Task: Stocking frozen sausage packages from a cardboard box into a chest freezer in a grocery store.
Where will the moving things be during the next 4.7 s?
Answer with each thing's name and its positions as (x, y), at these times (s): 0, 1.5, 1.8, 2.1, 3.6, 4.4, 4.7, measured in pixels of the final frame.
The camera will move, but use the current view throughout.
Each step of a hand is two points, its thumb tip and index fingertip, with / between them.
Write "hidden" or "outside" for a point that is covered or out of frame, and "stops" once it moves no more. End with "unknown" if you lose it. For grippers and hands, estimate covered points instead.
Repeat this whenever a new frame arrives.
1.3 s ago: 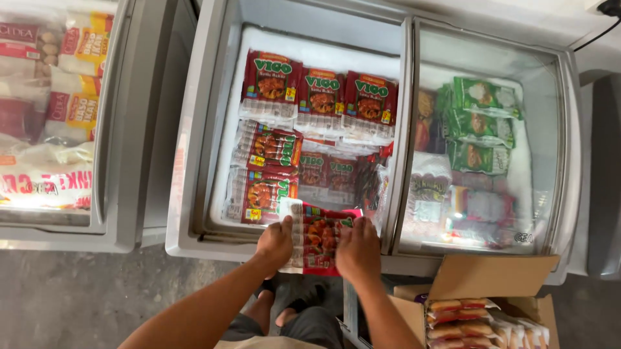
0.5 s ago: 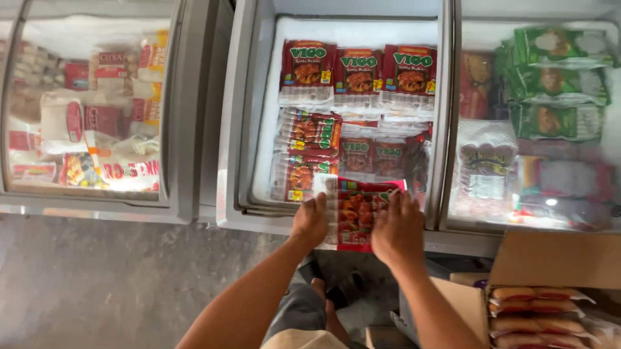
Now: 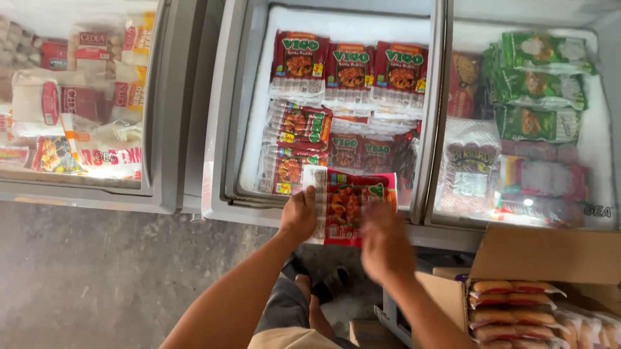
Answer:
pink wiping cloth: hidden hidden hidden hidden (318, 202) (313, 207) (308, 178)
left hand: (311, 186)/(311, 200) (306, 199)/(312, 213) (306, 197)/(312, 212) (307, 197)/(311, 212) (305, 199)/(309, 208) (350, 242)/(349, 206) (342, 211)/(339, 182)
right hand: (362, 228)/(360, 224) (329, 246)/(329, 215) (336, 231)/(361, 207) (340, 237)/(345, 211) (324, 212)/(336, 180) (368, 201)/(387, 183) (370, 198)/(390, 183)

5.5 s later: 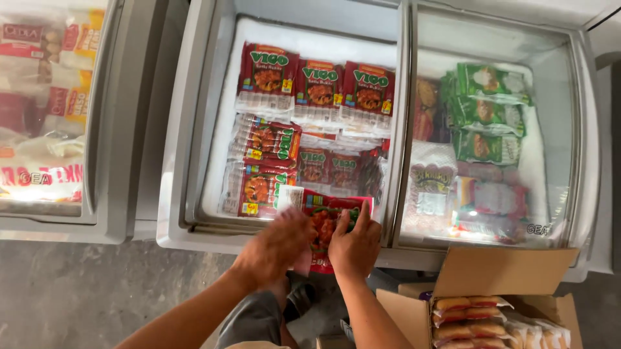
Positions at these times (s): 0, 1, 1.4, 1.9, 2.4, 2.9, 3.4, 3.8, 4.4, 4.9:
red Vigo sausage pack: (325, 228) (329, 187) (325, 158) (342, 161) (344, 141) (350, 154) (342, 162) stops
pink wiping cloth: (300, 254) (284, 235) (302, 210) (332, 198) hidden hidden hidden hidden hidden hidden
left hand: (299, 248)/(309, 230) (316, 210)/(317, 208) (324, 185)/(322, 176) (340, 182)/(334, 172) (330, 163)/(332, 148) (337, 172)/(339, 160) (334, 184)/(326, 184) (337, 191)/(331, 197) (334, 185)/(333, 191) (339, 183)/(345, 185)
right hand: (346, 208)/(369, 197) (327, 144)/(330, 117) (361, 121)/(350, 97) (366, 110)/(364, 88) (368, 114)/(370, 92) (370, 118)/(369, 96) (373, 115)/(370, 94) (374, 106)/(364, 92) (367, 101)/(357, 88) (369, 91)/(357, 77)

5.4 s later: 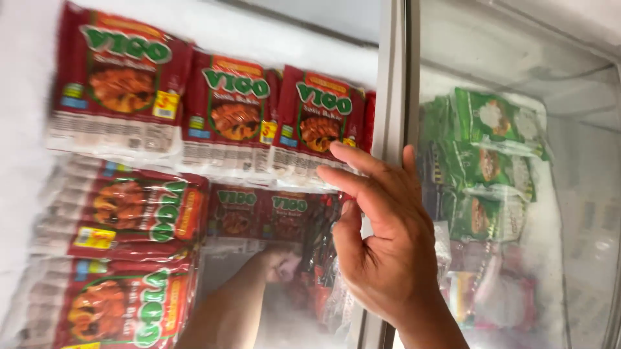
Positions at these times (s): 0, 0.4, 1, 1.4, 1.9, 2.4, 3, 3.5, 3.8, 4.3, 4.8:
pink wiping cloth: (287, 267) (256, 287) outside outside outside outside outside outside outside hidden hidden
left hand: (299, 253)/(299, 255) (263, 256)/(265, 264) outside outside outside outside outside outside outside outside outside
right hand: (351, 206)/(325, 177) (367, 227)/(348, 192) outside outside outside outside outside outside outside unknown

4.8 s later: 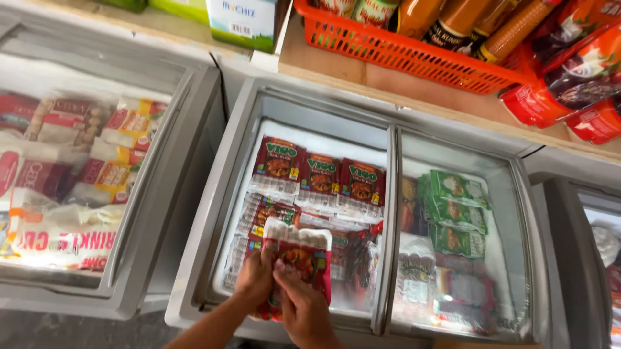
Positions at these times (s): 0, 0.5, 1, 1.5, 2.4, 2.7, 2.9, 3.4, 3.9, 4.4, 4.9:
red Vigo sausage pack: (296, 269) (324, 238) (345, 226) (344, 260) (358, 256) (348, 245) (348, 236) (343, 234) (343, 232) (329, 244) (327, 235)
pink wiping cloth: (280, 266) (338, 252) (385, 241) (379, 238) (397, 214) (400, 234) hidden hidden hidden hidden hidden
left hand: (270, 241)/(273, 258) (298, 229)/(296, 242) (351, 249)/(343, 233) (335, 255)/(340, 247) (364, 263)/(363, 243) (338, 240)/(345, 235) (331, 232)/(348, 228) (320, 226)/(333, 227) (312, 237)/(305, 227) (307, 229)/(317, 210) (314, 210)/(312, 190)
right hand: (287, 286)/(281, 266) (322, 267)/(323, 257) (380, 235)/(383, 233) (377, 246)/(381, 220) (384, 224)/(375, 223) (398, 225)/(378, 225) (362, 241)/(341, 235) (385, 232)/(356, 228) (358, 236)/(349, 230) (335, 237)/(333, 236) (329, 237)/(328, 238)

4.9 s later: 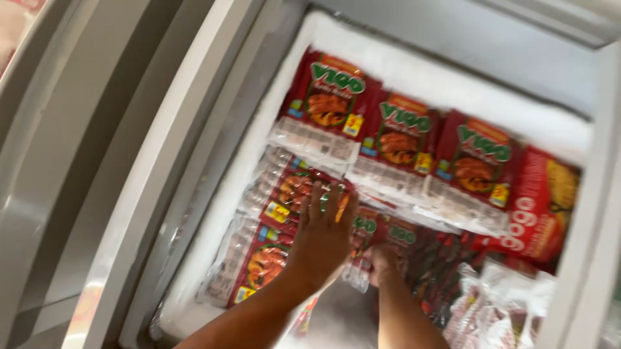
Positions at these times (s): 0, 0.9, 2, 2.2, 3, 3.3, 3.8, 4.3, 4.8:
red Vigo sausage pack: (361, 244) (351, 230) (347, 243) stops
left hand: (349, 237)/(351, 197) (344, 269)/(355, 237) (350, 311)/(371, 283) (355, 343)/(373, 307) outside outside outside outside outside
right hand: (364, 251)/(362, 250) (348, 241)/(344, 227) outside/(408, 316) unknown

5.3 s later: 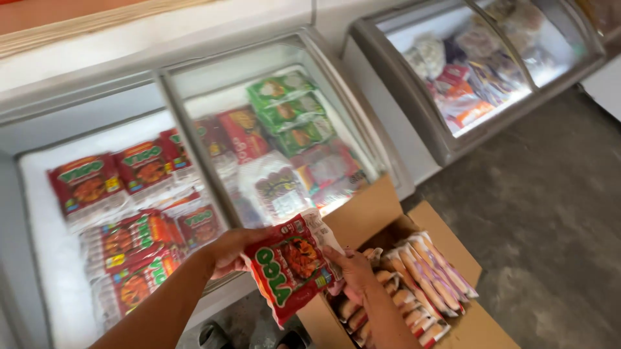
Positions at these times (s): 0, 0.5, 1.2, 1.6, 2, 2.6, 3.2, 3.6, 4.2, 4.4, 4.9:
red Vigo sausage pack: (295, 264) (198, 281) (178, 287) (177, 286) (176, 286) (177, 282) (178, 286) (170, 287) (174, 267) (180, 272) (188, 252)
pink wiping cloth: (336, 285) (238, 269) hidden hidden hidden hidden hidden hidden hidden hidden hidden
left hand: (269, 233)/(277, 245) (150, 273)/(162, 279) (145, 286)/(151, 292) (142, 287)/(147, 289) (135, 285)/(150, 287) (135, 284)/(148, 285) (138, 283)/(149, 283) (138, 279)/(147, 282) (124, 252)/(159, 245) (140, 251)/(165, 251) (126, 267)/(122, 261)
right hand: (329, 246)/(326, 250) (227, 263)/(234, 257) (165, 263)/(176, 235) (154, 263)/(156, 237) (150, 284)/(141, 259) (177, 291)/(182, 260) (177, 260)/(173, 239) (214, 240)/(216, 243) (198, 233)/(190, 236) (197, 233)/(190, 241) (210, 255)/(202, 241)

